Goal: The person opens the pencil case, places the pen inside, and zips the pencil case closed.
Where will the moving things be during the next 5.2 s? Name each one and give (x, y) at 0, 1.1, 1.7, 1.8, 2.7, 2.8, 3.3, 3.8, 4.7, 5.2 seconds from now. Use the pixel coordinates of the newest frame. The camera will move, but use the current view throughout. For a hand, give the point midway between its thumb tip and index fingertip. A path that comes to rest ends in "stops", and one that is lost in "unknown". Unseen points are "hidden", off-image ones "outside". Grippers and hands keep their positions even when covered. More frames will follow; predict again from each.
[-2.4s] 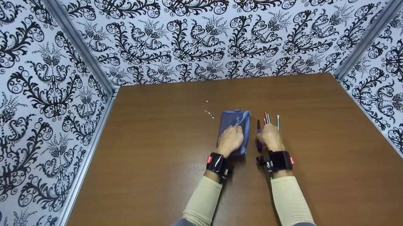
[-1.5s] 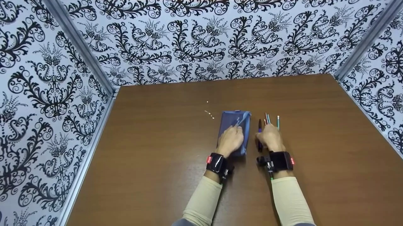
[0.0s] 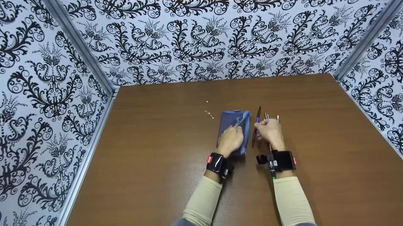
purple and black pen: (256, 126) (257, 118) (255, 118) (255, 118) (252, 118) (252, 118) (251, 119) (250, 119) (248, 123) (247, 124)
right hand: (257, 128) (257, 123) (255, 123) (255, 123) (252, 124) (252, 124) (251, 124) (250, 126) (248, 130) (247, 131)

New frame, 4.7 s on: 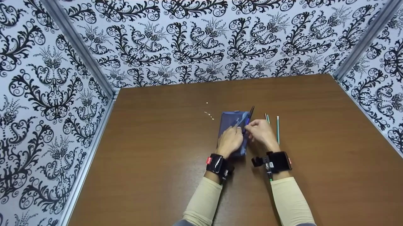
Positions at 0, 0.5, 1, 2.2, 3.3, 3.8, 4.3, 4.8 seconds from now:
right hand: (248, 130) (247, 132) (247, 133) (246, 134) (246, 134) (245, 135) (246, 134) (261, 129)

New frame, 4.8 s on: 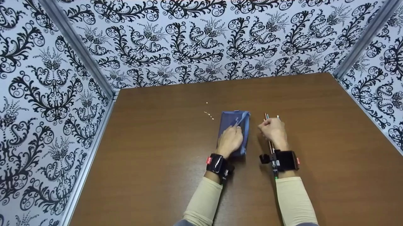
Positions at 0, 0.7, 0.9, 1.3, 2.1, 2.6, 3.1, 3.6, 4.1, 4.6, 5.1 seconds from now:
red striped pencil: (269, 139) (269, 139) (269, 139) (267, 137) (263, 138) (264, 138) (264, 138) (263, 138) (260, 137) (259, 137) (259, 133)
right hand: (261, 129) (268, 131) (268, 133) (270, 135) (266, 137) (265, 137) (264, 137) (262, 137) (260, 137) (260, 134) (261, 131)

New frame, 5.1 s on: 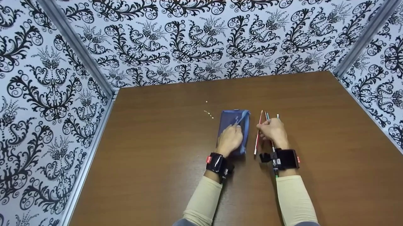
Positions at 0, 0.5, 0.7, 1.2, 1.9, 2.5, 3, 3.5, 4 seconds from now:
red striped pencil: (258, 132) (258, 129) (258, 127) (259, 124) (262, 119) (266, 115) (262, 116) (258, 119) (254, 120)
right hand: (260, 129) (260, 126) (261, 124) (263, 121) (266, 117) (269, 114) (266, 115) (261, 117) (257, 120)

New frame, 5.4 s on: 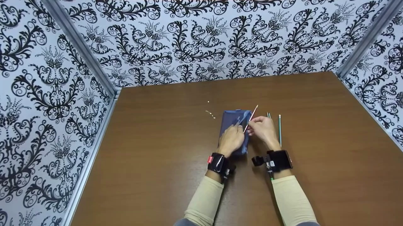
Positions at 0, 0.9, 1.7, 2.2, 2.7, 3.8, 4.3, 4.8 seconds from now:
right hand: (250, 125) (247, 127) (247, 129) (246, 130) (246, 130) (251, 126) (259, 125) (268, 126)

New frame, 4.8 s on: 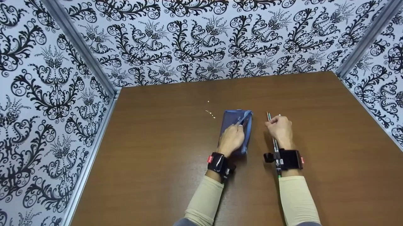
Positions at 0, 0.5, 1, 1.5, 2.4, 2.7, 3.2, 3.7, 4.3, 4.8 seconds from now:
red striped pencil: (271, 131) (271, 131) (271, 131) (270, 131) (267, 132) (267, 132) (267, 131) (265, 130) (262, 130) (258, 130)
right hand: (268, 126) (272, 132) (272, 134) (272, 136) (269, 135) (269, 135) (267, 135) (266, 135) (263, 133) (260, 135)

